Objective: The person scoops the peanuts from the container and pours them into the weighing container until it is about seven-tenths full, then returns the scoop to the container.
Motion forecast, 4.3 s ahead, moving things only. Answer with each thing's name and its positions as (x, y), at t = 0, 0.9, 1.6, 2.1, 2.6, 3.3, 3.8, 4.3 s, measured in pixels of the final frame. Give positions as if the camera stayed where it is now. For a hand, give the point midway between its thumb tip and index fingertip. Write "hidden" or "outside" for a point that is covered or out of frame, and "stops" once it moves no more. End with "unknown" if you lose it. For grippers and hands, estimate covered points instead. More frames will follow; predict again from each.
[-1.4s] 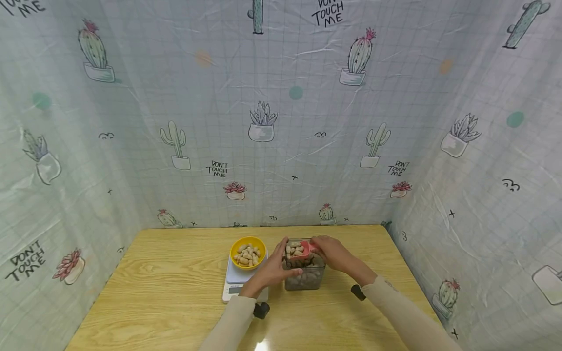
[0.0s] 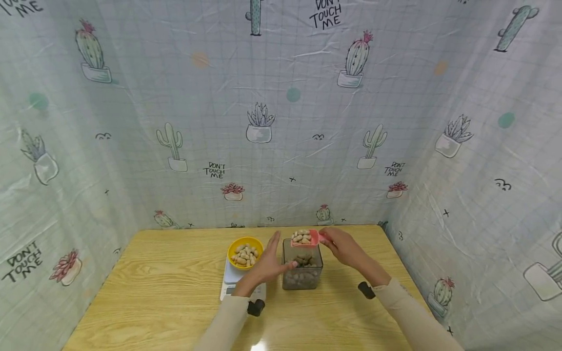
pink plastic scoop: (307, 239) (288, 231) (272, 235) (266, 242) (261, 243) (262, 234) (283, 231) (306, 243)
scoopful of peanuts: (301, 237) (282, 229) (267, 233) (260, 242) (253, 249) hidden hidden hidden
right hand: (317, 240) (299, 232) (282, 235) (273, 240) (267, 239) (269, 231) (295, 233) (318, 246)

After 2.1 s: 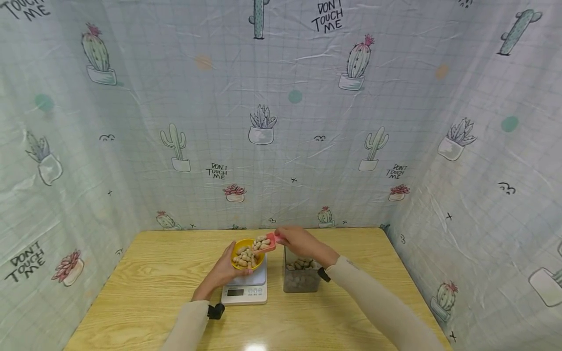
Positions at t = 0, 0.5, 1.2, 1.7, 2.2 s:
pink plastic scoop: (267, 243) (262, 244) (263, 235) (284, 232) (307, 245)
left hand: (241, 256) (241, 256) (240, 255) (236, 246) (237, 241)
right hand: (273, 242) (268, 240) (270, 232) (295, 235) (319, 248)

